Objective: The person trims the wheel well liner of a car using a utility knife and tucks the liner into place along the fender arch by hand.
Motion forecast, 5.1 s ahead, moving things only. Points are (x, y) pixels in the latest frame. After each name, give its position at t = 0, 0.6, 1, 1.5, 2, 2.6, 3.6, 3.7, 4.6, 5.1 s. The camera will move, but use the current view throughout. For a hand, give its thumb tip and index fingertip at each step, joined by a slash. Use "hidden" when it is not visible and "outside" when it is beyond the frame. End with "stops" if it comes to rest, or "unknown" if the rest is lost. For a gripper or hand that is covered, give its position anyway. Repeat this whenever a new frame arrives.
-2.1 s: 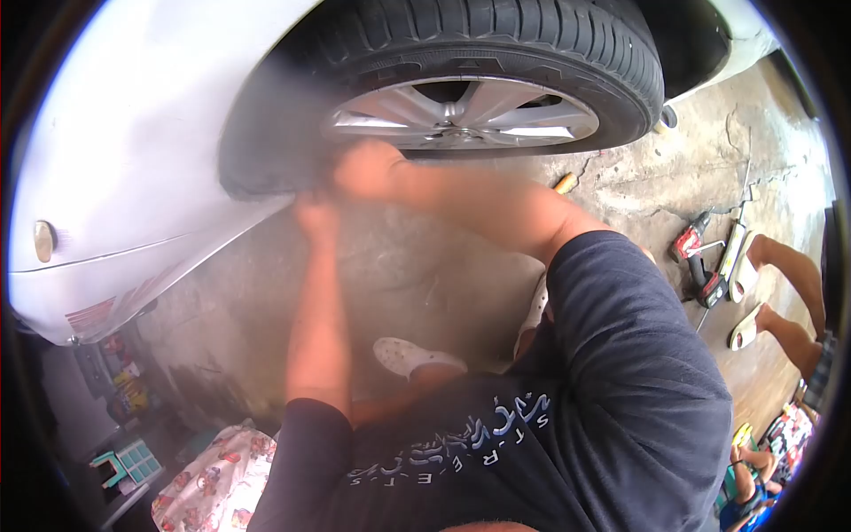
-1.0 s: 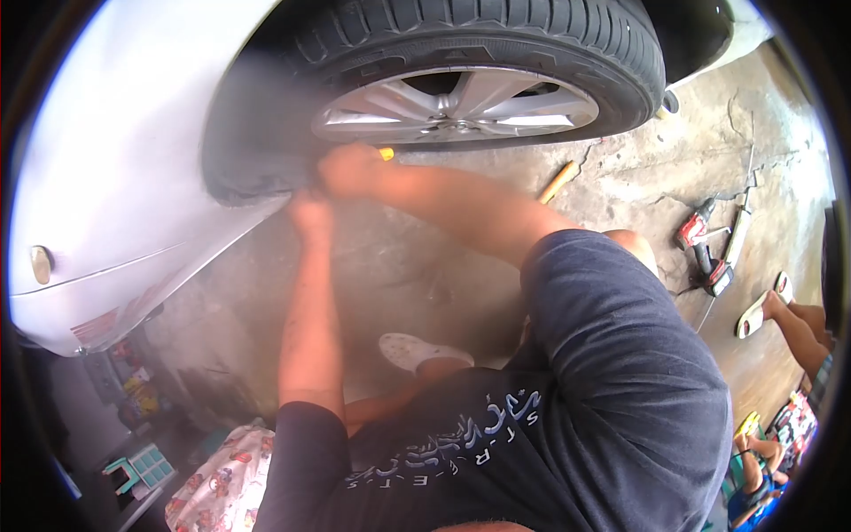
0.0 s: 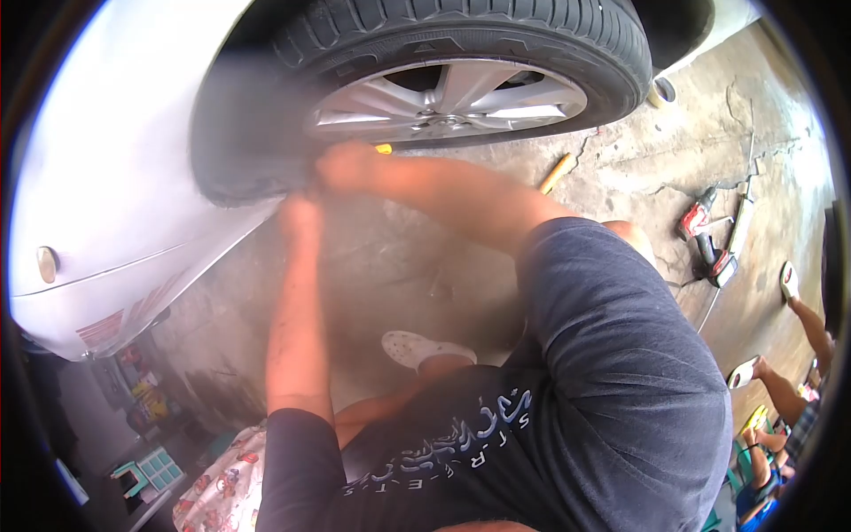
yellow utility knife: (382, 149) (460, 152) (498, 156) (492, 216) stops
dark plastic wheel well liner: (258, 176) (264, 172) (271, 173) (265, 171) (262, 172) (252, 180) (271, 172) (273, 172) (277, 174) (266, 168)
left hand: (316, 181)/(304, 194) (306, 174)/(303, 189) (312, 175)/(303, 185) (326, 182)/(300, 180) (327, 186)/(299, 180) (314, 200)/(306, 187) (329, 196)/(294, 174) (329, 201)/(289, 180) (315, 213)/(284, 187) (316, 189)/(310, 184)
right hand: (332, 181)/(337, 173) (413, 181)/(416, 182) (459, 172)/(458, 170) (463, 194)/(463, 193) (448, 200)/(446, 197) (313, 170)/(315, 168) (304, 176)/(305, 176) (302, 178)/(302, 178) (297, 181)/(295, 182) (304, 175)/(302, 176)

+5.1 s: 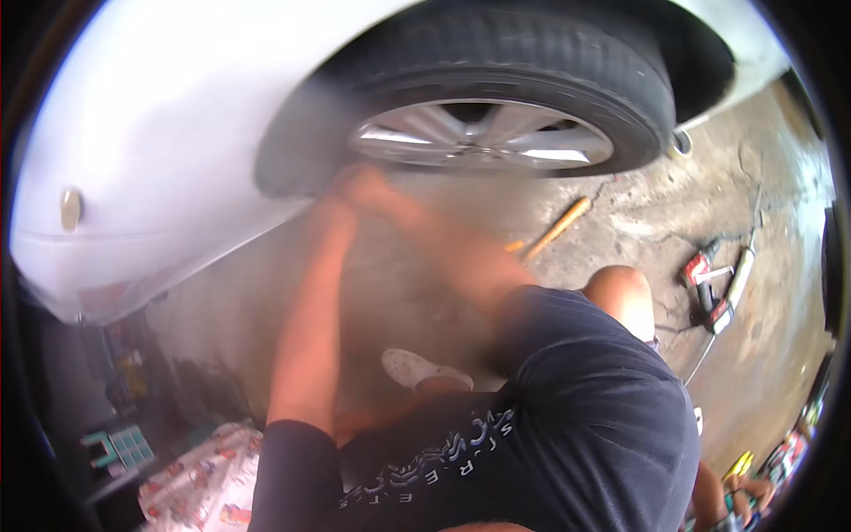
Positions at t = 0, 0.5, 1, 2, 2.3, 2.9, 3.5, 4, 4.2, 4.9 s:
dark plastic wheel well liner: (300, 170) (270, 185) (266, 187) (287, 174) (297, 176) (311, 177) (321, 186) (308, 182) stops
small metal fastener: hidden hidden hidden hidden hidden hidden hidden (389, 212) (337, 207) hidden
left hand: (346, 199)/(341, 194) (356, 199)/(342, 186) (357, 202)/(348, 197) (334, 214)/(319, 188) (348, 206)/(331, 201) (338, 192)/(328, 201) (325, 192)/(324, 200) (350, 203)/(311, 195) (336, 218)/(309, 202) (319, 223)/(313, 223)
right hand: (336, 184)/(334, 184) (326, 189)/(332, 186) (335, 191)/(337, 189) (341, 199)/(333, 191) (347, 200)/(337, 191) (368, 190)/(357, 187) (479, 216)/(481, 209) (393, 214)/(393, 211) (342, 203)/(336, 202) (312, 207)/(316, 186)

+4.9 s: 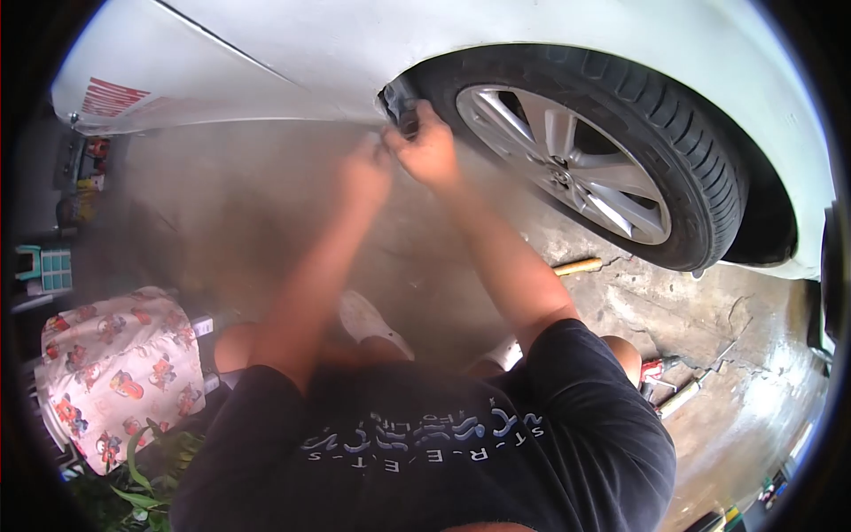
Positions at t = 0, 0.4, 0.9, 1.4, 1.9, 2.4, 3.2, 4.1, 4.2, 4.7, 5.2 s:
left hand: (384, 142)/(376, 139) (381, 148)/(374, 146) (397, 127)/(390, 124) (411, 118)/(400, 117) (409, 114)/(398, 118) (405, 120)/(397, 125) (413, 130)/(401, 128) (408, 130)/(389, 119) (406, 133)/(390, 124) (407, 111)/(393, 125) (407, 120)/(393, 129)
right hand: (392, 124)/(407, 108) (397, 111)/(410, 102) (402, 102)/(413, 110) (409, 109)/(413, 108) (416, 119)/(409, 115) stops

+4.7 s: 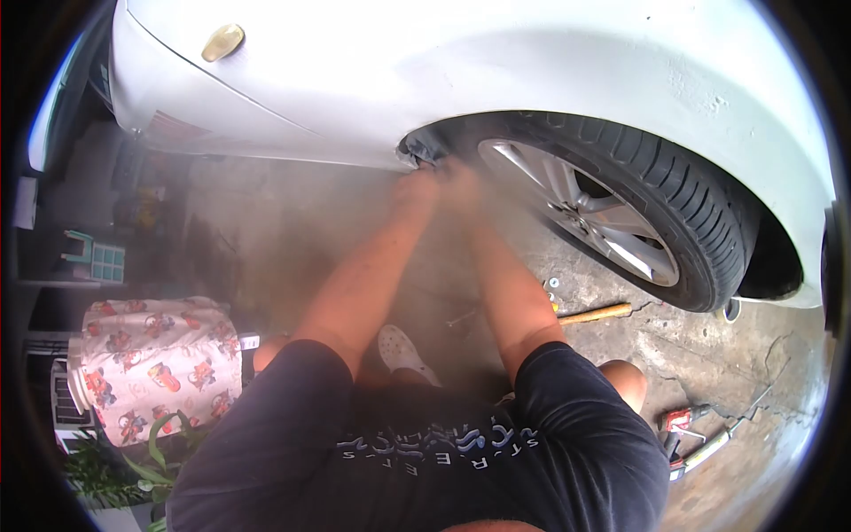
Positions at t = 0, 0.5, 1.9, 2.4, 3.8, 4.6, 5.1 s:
dark plastic wheel well liner: (424, 146) (425, 143) (430, 150) (429, 151) (428, 149) (427, 151) (442, 148)

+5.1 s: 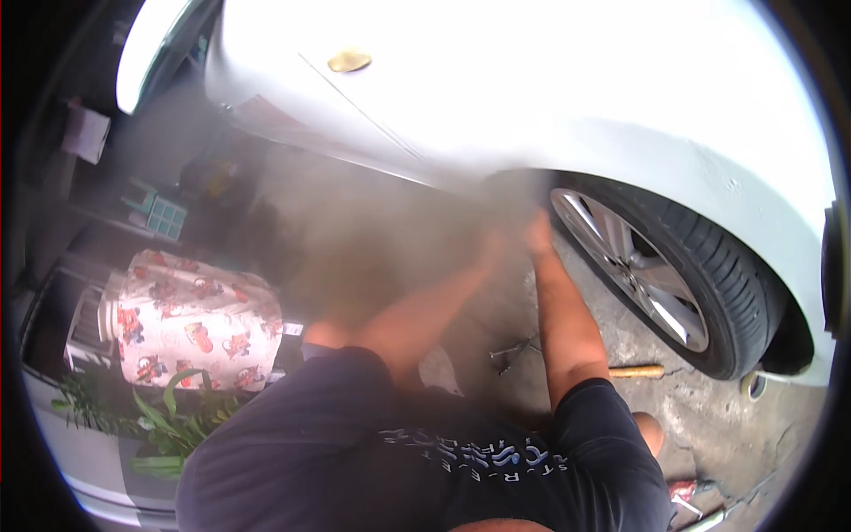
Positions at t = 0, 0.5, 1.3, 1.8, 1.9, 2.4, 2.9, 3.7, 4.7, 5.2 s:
dark plastic wheel well liner: (519, 189) (506, 179) (494, 179) (497, 181) (497, 180) (506, 182) (506, 181) (497, 175) (504, 181) (511, 186)
left hand: (509, 210)/(501, 207) (517, 208)/(505, 209) (514, 207)/(506, 211) (513, 201)/(504, 207) (513, 201)/(504, 208) (521, 199)/(510, 210) (521, 194)/(507, 208) (541, 208)/(533, 219) (541, 194)/(512, 211) (537, 194)/(513, 212)
right hand: (515, 207)/(519, 197) (519, 206)/(520, 199) (518, 210)/(521, 199) (517, 212)/(519, 199) (515, 211)/(520, 198) (507, 213)/(515, 200) (508, 215)/(516, 204) (516, 224)/(523, 221) (524, 197)/(526, 211) (516, 199)/(515, 203)

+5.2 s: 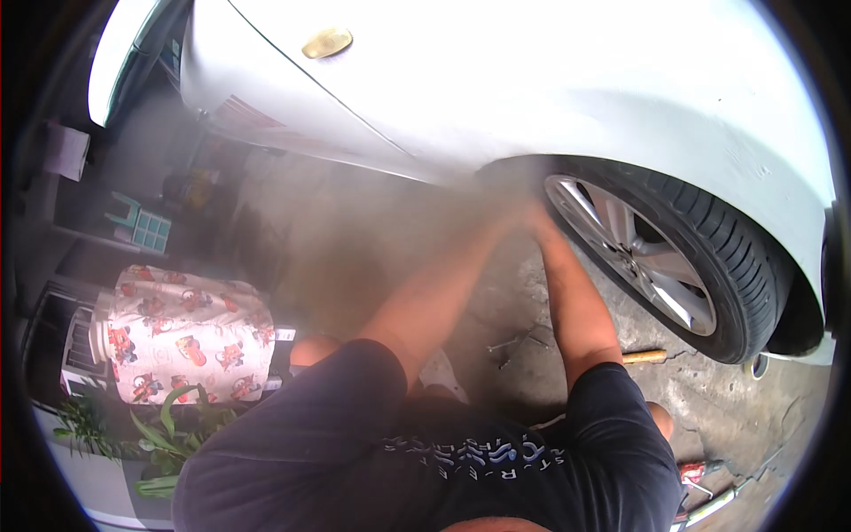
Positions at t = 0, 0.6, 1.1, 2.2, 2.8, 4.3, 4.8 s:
left hand: (531, 182)/(507, 201) (511, 184)/(501, 206) (506, 188)/(499, 209) stops

